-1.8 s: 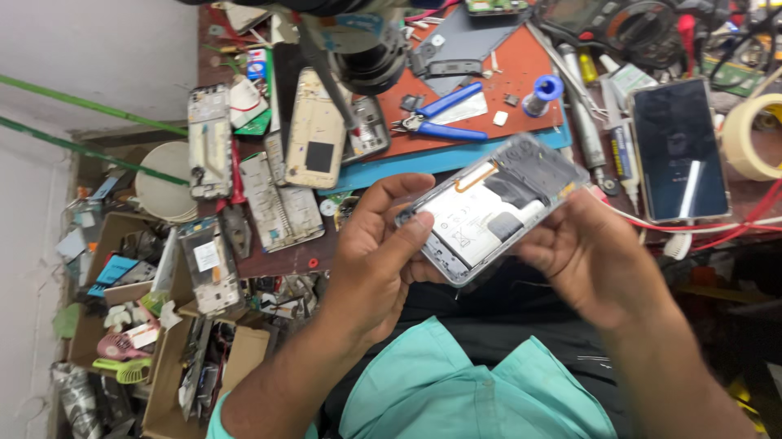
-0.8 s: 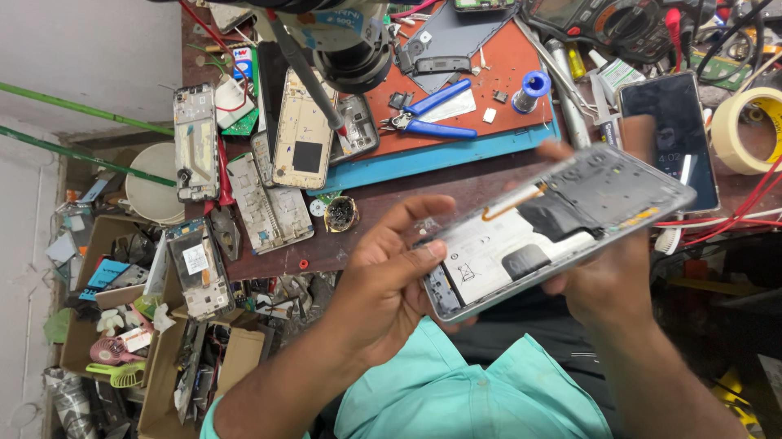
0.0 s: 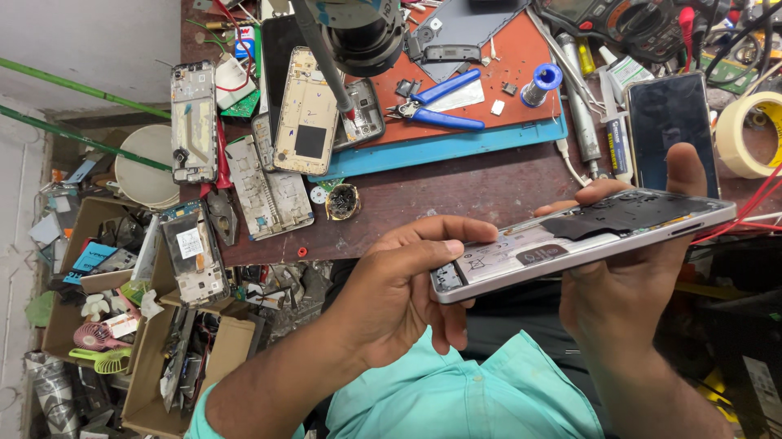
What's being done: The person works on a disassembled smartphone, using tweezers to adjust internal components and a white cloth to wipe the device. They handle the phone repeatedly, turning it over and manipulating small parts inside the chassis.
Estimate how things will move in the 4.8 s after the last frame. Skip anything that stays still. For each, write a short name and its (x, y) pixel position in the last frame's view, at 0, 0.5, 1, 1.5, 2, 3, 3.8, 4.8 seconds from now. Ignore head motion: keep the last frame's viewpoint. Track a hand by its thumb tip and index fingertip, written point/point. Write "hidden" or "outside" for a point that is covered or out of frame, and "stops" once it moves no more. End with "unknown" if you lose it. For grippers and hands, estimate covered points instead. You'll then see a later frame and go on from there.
smartphone with exposed battery: (578, 244) (564, 198) (502, 230) (498, 277) (497, 275) (473, 306) (491, 201) (477, 215)
left hand: (450, 246)/(488, 239) (489, 258)/(488, 180) (511, 286)/(492, 235) (506, 353)/(522, 307) (518, 345)/(506, 314) (465, 285)/(471, 264) (464, 201)/(489, 186) (461, 209)/(457, 201)
right hand: (581, 256)/(680, 163) (577, 265)/(600, 173) (522, 301)/(514, 201) (517, 314)/(493, 237) (517, 312)/(497, 216) (471, 268)/(447, 279) (529, 212)/(518, 183) (507, 224)/(491, 200)

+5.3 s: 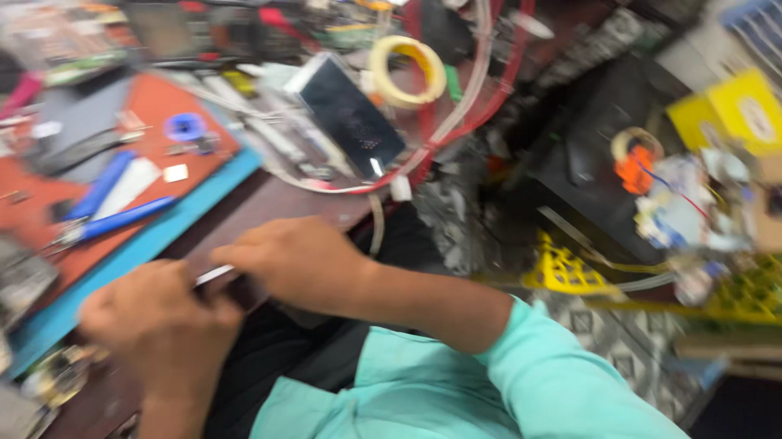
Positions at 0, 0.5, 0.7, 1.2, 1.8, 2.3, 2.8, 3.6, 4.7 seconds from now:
smartphone with exposed battery: (217, 280) (234, 269) (243, 256) (259, 233) (258, 237) (249, 245) (243, 261) (239, 261) (235, 268)
thin white printed pry card: (126, 189) (126, 189) (126, 189) (126, 189) (126, 189) (126, 189) (126, 189) (126, 189) (215, 224)
left hand: (204, 279)/(186, 288) (243, 267)/(206, 282) (253, 256)/(221, 261) (253, 241)/(227, 236) (255, 246)/(227, 240) (257, 248)/(224, 247) (257, 257)/(225, 262) (262, 256)/(230, 259) (251, 264)/(218, 272)
right hand: (252, 271)/(219, 257) (269, 264)/(231, 248) (276, 249)/(243, 235) (283, 220)/(265, 210) (284, 223)/(266, 216) (276, 234)/(251, 222) (271, 251)/(243, 234) (154, 153)/(137, 112) (273, 225)/(263, 204)

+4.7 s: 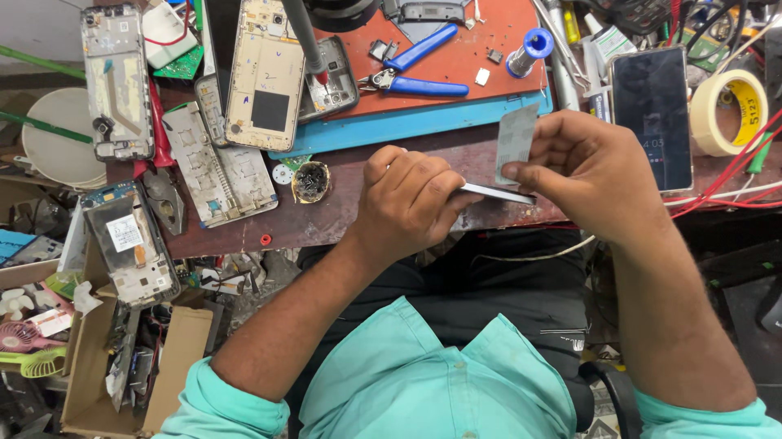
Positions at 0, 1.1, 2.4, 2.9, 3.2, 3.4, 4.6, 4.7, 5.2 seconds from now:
thin white printed pry card: (516, 144) (543, 163) (509, 145) (520, 133) (504, 139) (494, 137) outside stops
left hand: (473, 193)/(455, 182) (480, 188)/(462, 183) (481, 184)/(459, 182) (476, 190)/(450, 158) (482, 193)/(433, 138) (482, 193)/(431, 137) (463, 164)/(454, 146) (465, 167)/(453, 149) (468, 182)/(457, 182)
right hand: (516, 173)/(522, 149) (544, 197)/(536, 182) (518, 188)/(534, 179) (521, 185)/(546, 176) (511, 187)/(526, 176) (500, 183)/(507, 167) (482, 18)/(490, 38) (490, 141)/(493, 120) (476, 193)/(478, 171)

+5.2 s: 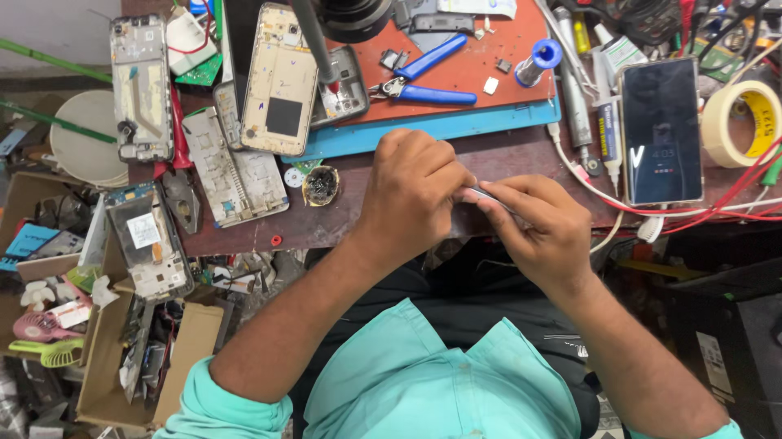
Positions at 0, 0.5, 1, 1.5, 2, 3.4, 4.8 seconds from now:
smartphone with exposed battery: (472, 198) (469, 198) (478, 178) (502, 219) (512, 233) (560, 238) (507, 214)
left hand: (474, 189)/(464, 188) (477, 188)/(460, 190) (470, 169)/(473, 153) (499, 215)/(465, 191) (512, 224)/(482, 222) (533, 256)/(476, 217) (507, 225)/(461, 201)
right hand: (482, 199)/(485, 178) (481, 205)/(487, 182) (504, 188)/(512, 163) (558, 195)/(562, 156) (566, 210)/(597, 155) (634, 219)/(687, 171) (568, 189)/(595, 141)

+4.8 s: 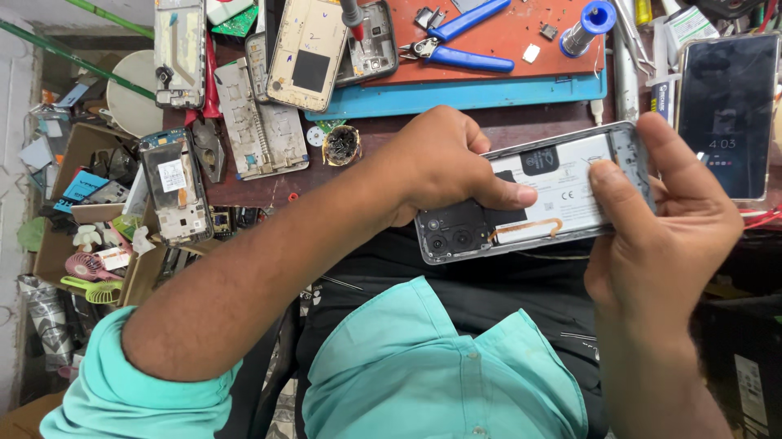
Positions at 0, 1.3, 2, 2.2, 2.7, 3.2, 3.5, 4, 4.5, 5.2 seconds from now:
smartphone with exposed battery: (533, 193) (537, 239) (590, 309) (574, 305) (525, 230) (526, 202) stops
curved metal tweezers: (631, 27) (769, 18) (758, 115) (755, 149) (721, 130) (602, 280) (567, 284) (568, 280) (560, 283) (556, 291)
left hand: (531, 204)/(484, 176) (516, 254)/(462, 203) (542, 331)/(498, 263) (540, 324)/(491, 262) (520, 242)/(477, 213) (505, 227)/(450, 195) stops
right hand: (603, 170)/(643, 120) (756, 121)/outside (742, 206)/(675, 222) (763, 237)/(711, 227) (699, 161)/(741, 148) (552, 270)/(623, 255) (524, 270)/(587, 269) (521, 261)/(591, 264) (522, 256)/(572, 269) (526, 273)/(565, 285)

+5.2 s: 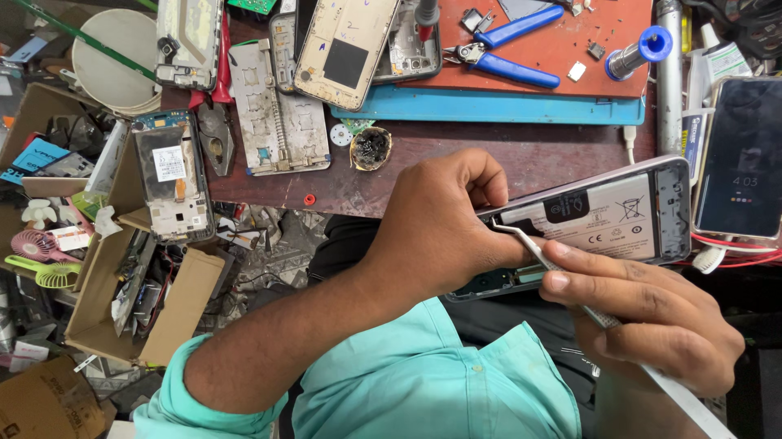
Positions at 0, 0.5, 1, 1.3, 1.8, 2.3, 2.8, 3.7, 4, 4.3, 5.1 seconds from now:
smartphone with exposed battery: (563, 229) (566, 230) (564, 231) (562, 233) (564, 234) (564, 234) (547, 218) (559, 239) (602, 327) (613, 355) (551, 306)
curved metal tweezers: (617, 332) (620, 342) (626, 335) (620, 335) (617, 339) (610, 338) (600, 330) (781, 272) outside outside (660, 287)
left hand: (543, 249)/(487, 213) (546, 254)/(489, 215) (548, 250)/(493, 215) (548, 251)/(494, 216) (548, 254)/(495, 216) (547, 253)/(494, 215) (543, 239)/(496, 188) (540, 239)/(519, 193) (554, 309)/(550, 267) (559, 325)/(558, 287) (533, 285)/(538, 278)
right hand: (564, 301)/(610, 319) (558, 302)/(614, 326) (575, 282)/(635, 323) (566, 285)/(620, 324) (569, 288)/(623, 329) (557, 308)/(601, 328) (549, 275)/(594, 316) outside outside outside/(777, 261) (597, 291)/(587, 251)

